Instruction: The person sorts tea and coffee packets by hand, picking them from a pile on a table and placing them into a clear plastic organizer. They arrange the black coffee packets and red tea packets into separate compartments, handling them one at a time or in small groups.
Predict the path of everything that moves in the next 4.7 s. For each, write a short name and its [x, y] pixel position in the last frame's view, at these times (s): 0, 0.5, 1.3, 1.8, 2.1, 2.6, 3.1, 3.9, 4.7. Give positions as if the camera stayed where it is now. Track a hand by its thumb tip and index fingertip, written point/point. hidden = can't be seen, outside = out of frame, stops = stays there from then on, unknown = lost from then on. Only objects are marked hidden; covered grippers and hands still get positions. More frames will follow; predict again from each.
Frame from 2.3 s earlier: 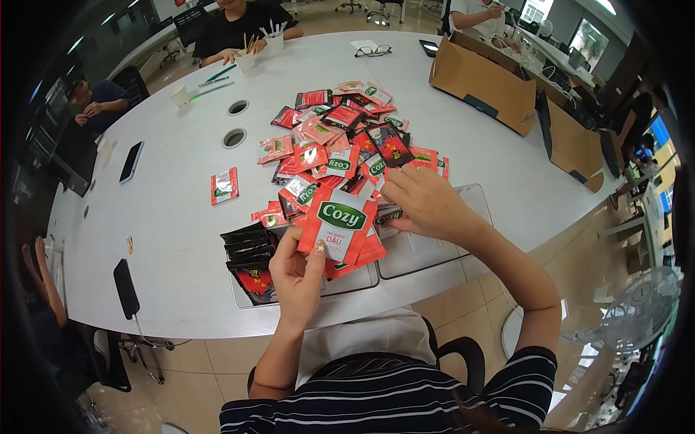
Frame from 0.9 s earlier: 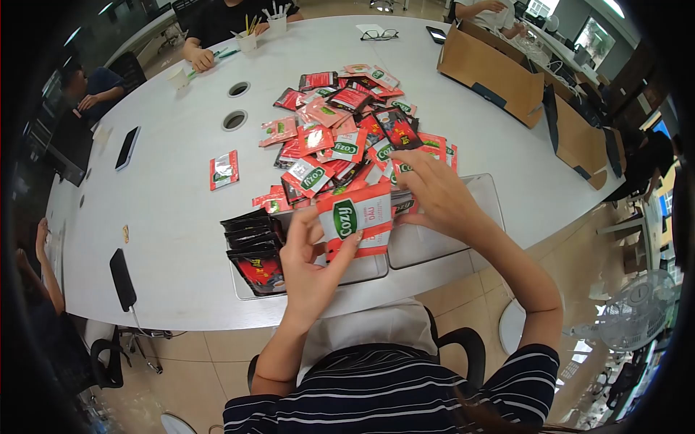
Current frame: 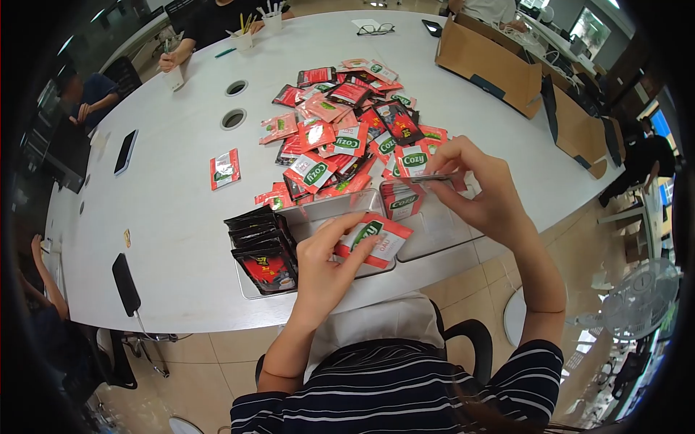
red Cozy tea packet: [428, 178] [394, 194] [407, 208] hidden hidden hidden hidden hidden hidden
red Cozy tea packet: [372, 239] [364, 236] [404, 227] [413, 212] [411, 205] [402, 203] [405, 203] [410, 207] [410, 207]
black G7 coffee packet: [399, 122] [399, 122] [399, 122] [399, 122] [399, 122] [399, 122] [399, 122] [395, 119] [393, 90]
left hand: [371, 239]/[364, 217] [361, 235]/[357, 209] [363, 329]/[346, 281] unknown
right hand: [432, 188]/[435, 166] [408, 220]/[396, 201] [425, 232]/[424, 218] [429, 221]/[429, 211] [421, 216]/[423, 175] [404, 216]/[397, 169] [419, 227]/[420, 220] [402, 135]/[416, 110] [399, 92]/[405, 87]

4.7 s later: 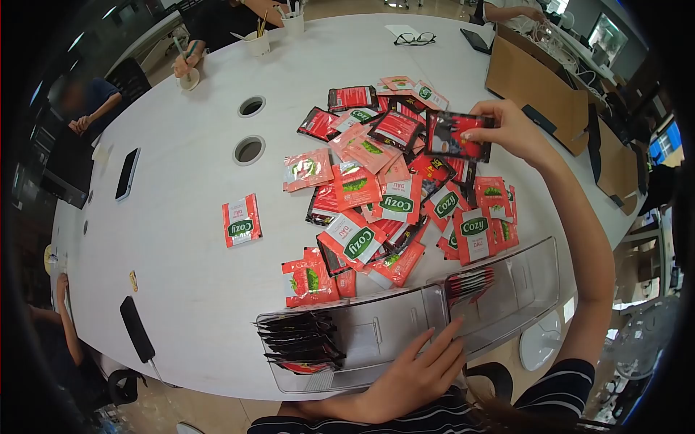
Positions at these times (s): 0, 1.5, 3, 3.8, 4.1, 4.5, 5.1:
black G7 coffee packet: [458, 136] [422, 422] [352, 318] stops
black G7 coffee packet: hidden [422, 425] [238, 380] [376, 414] [361, 357] [359, 349] [372, 384]
black G7 coffee packet: hidden [420, 421] [288, 391] [349, 425] [319, 417] [297, 405] [334, 410]
left hand: [444, 368]/[455, 353] [440, 414]/[438, 389] [233, 382]/[242, 365] [351, 422]/[313, 407] [322, 421]/[260, 395] [284, 409]/[268, 387] [312, 405]/[326, 391]
right hand: [466, 140]/[471, 132] [456, 417]/[452, 427] [348, 329]/[340, 293] [403, 407]/[407, 391] [386, 350]/[394, 342] [352, 332]/[350, 307] [367, 386]/[366, 365]

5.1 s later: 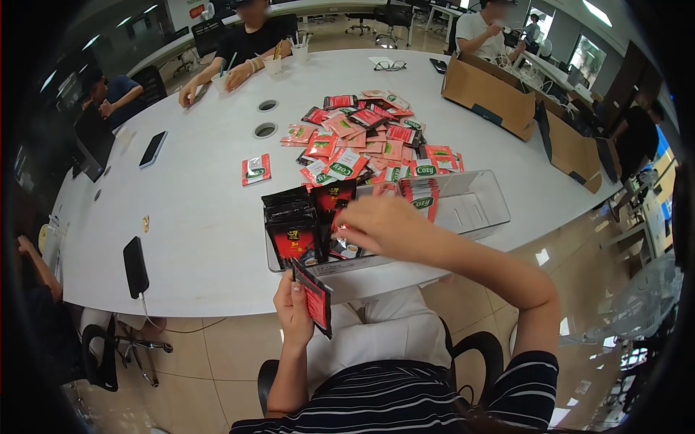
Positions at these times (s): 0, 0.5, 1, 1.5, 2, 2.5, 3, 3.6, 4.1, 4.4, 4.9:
black G7 coffee packet: [345, 237] [343, 226] [339, 226] [339, 213] [333, 205] [332, 206] [332, 206] [332, 206] hidden hidden hidden
black G7 coffee packet: [313, 297] [332, 291] [337, 292] [324, 295] [319, 298] [307, 292] [321, 260] [354, 269] [325, 203] stops
left hand: [294, 280]/[308, 278] [318, 267]/[328, 274] [322, 271]/[329, 280] [308, 268]/[321, 283] [307, 269]/[317, 294] [303, 269]/[317, 293] [296, 288]/[340, 277] [354, 293]/[347, 295] [358, 289]/[343, 298] stops
right hand: [342, 243]/[342, 226] [345, 261]/[351, 240] [356, 225]/[348, 213] [352, 221]/[341, 197] [345, 213]/[329, 168] [339, 248]/[311, 236] [347, 258]/[351, 244] [361, 278]/[350, 258] [347, 224]/[333, 205] [341, 219]/[322, 168] [337, 222]/[330, 187]

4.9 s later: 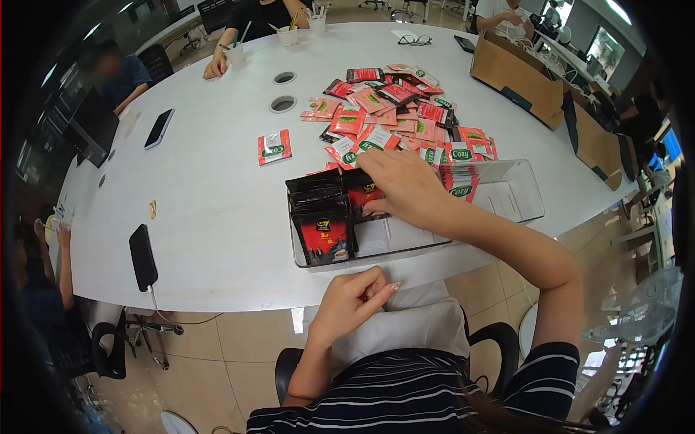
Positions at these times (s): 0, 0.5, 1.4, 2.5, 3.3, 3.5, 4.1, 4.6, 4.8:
black G7 coffee packet: [367, 197] [365, 197] [368, 213] stops
clear plastic organizer bin: [492, 193] [492, 193] [494, 196] [480, 198] [461, 199] stops
clear plastic organizer bin: [368, 221] [368, 221] [368, 221] [368, 221] [328, 222] stops
red Cozy tea packet: hidden hidden [476, 138] [476, 138] [476, 138] [476, 138] [479, 134] [482, 119] [491, 123]
left hand: [394, 286]/[376, 297] [395, 286]/[377, 294] [405, 288]/[397, 285] [371, 211]/[390, 150] [429, 250]/[427, 239] stops
right hand: [370, 209]/[365, 170] [372, 208]/[361, 169] [534, 178]/[543, 160] [539, 215]/[532, 168] [528, 165]/[507, 139] [485, 131]/[476, 110] [479, 143]/[470, 128] [489, 119]/[482, 117] [495, 126]/[489, 120]

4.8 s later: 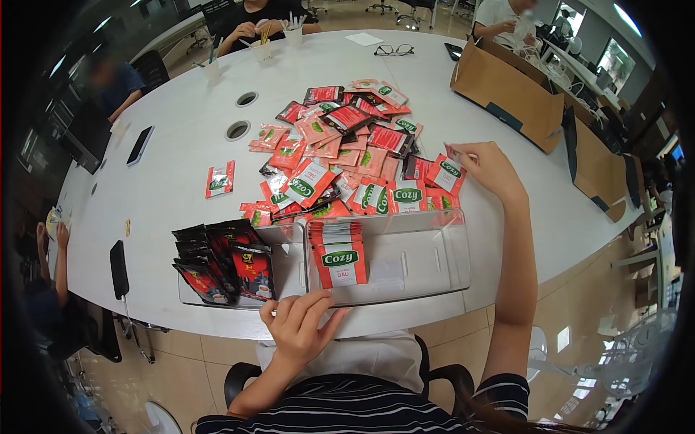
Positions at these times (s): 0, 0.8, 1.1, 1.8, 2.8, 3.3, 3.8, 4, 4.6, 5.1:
red Cozy tea packet: [454, 153] [453, 152] [447, 135] [318, 348] [349, 290] [323, 278] [302, 306] [302, 306] [302, 306] hidden
red Cozy tea packet: [445, 174] [456, 157] [459, 158] [284, 330] [297, 322] [301, 321] [311, 326] [309, 323] [349, 257] [341, 281]
left hand: [340, 309]/[327, 302] [340, 309]/[327, 302] [341, 308]/[329, 301] [264, 333]/[281, 313] [282, 322]/[290, 317] [298, 339]/[297, 321] [305, 335]/[307, 324] [308, 334]/[311, 319] [309, 334]/[315, 314] [310, 334]/[315, 316]
right hand: [458, 157]/[455, 148] [460, 159]/[455, 151] [460, 136]/[453, 129] [345, 357]/[316, 349] [362, 290]/[389, 284] [344, 302]/[349, 279] [326, 339]/[315, 316] [317, 335]/[319, 319] [364, 268]/[370, 257] [351, 280]/[365, 268]

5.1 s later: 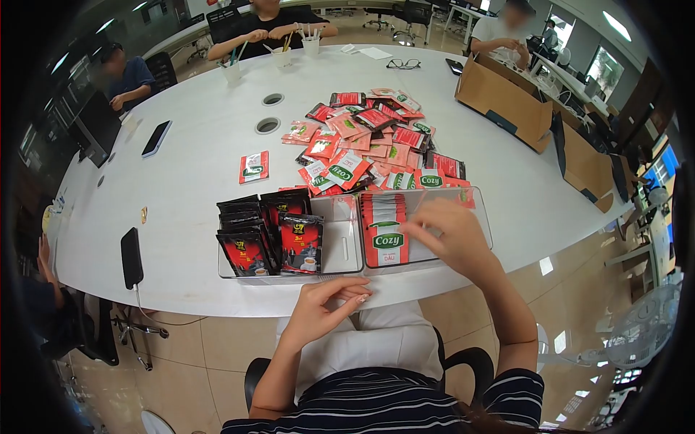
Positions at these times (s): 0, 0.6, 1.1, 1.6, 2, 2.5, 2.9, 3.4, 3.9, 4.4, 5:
red Cozy tea packet: hidden [458, 189] [458, 189] [465, 159] [436, 175] [436, 170] [445, 144] [460, 179] [379, 292] [455, 220] [365, 294]
bunch of red Cozy tea packets: hidden hidden [430, 182] [430, 182] [426, 186] [426, 179] [433, 165] [435, 200] [353, 291] [348, 292] [322, 280]
left hand: [360, 298]/[365, 280] [361, 298]/[364, 281] [362, 297]/[366, 281] [361, 296]/[367, 283] [362, 296]/[366, 285] [362, 296]/[367, 283] [362, 295]/[367, 284] [400, 314]/[395, 265] [369, 311]/[382, 283] [345, 298]/[360, 275] [331, 299]/[338, 276]
right hand: [405, 236]/[413, 228] [394, 266]/[388, 250] [467, 173]/[467, 165] [468, 161]/[471, 160] [436, 182]/[437, 176] [438, 174]/[431, 154] [451, 152]/[446, 141] [465, 186]/[455, 170] [386, 284]/[382, 264] [453, 229]/[474, 194] [372, 326]/[360, 303]

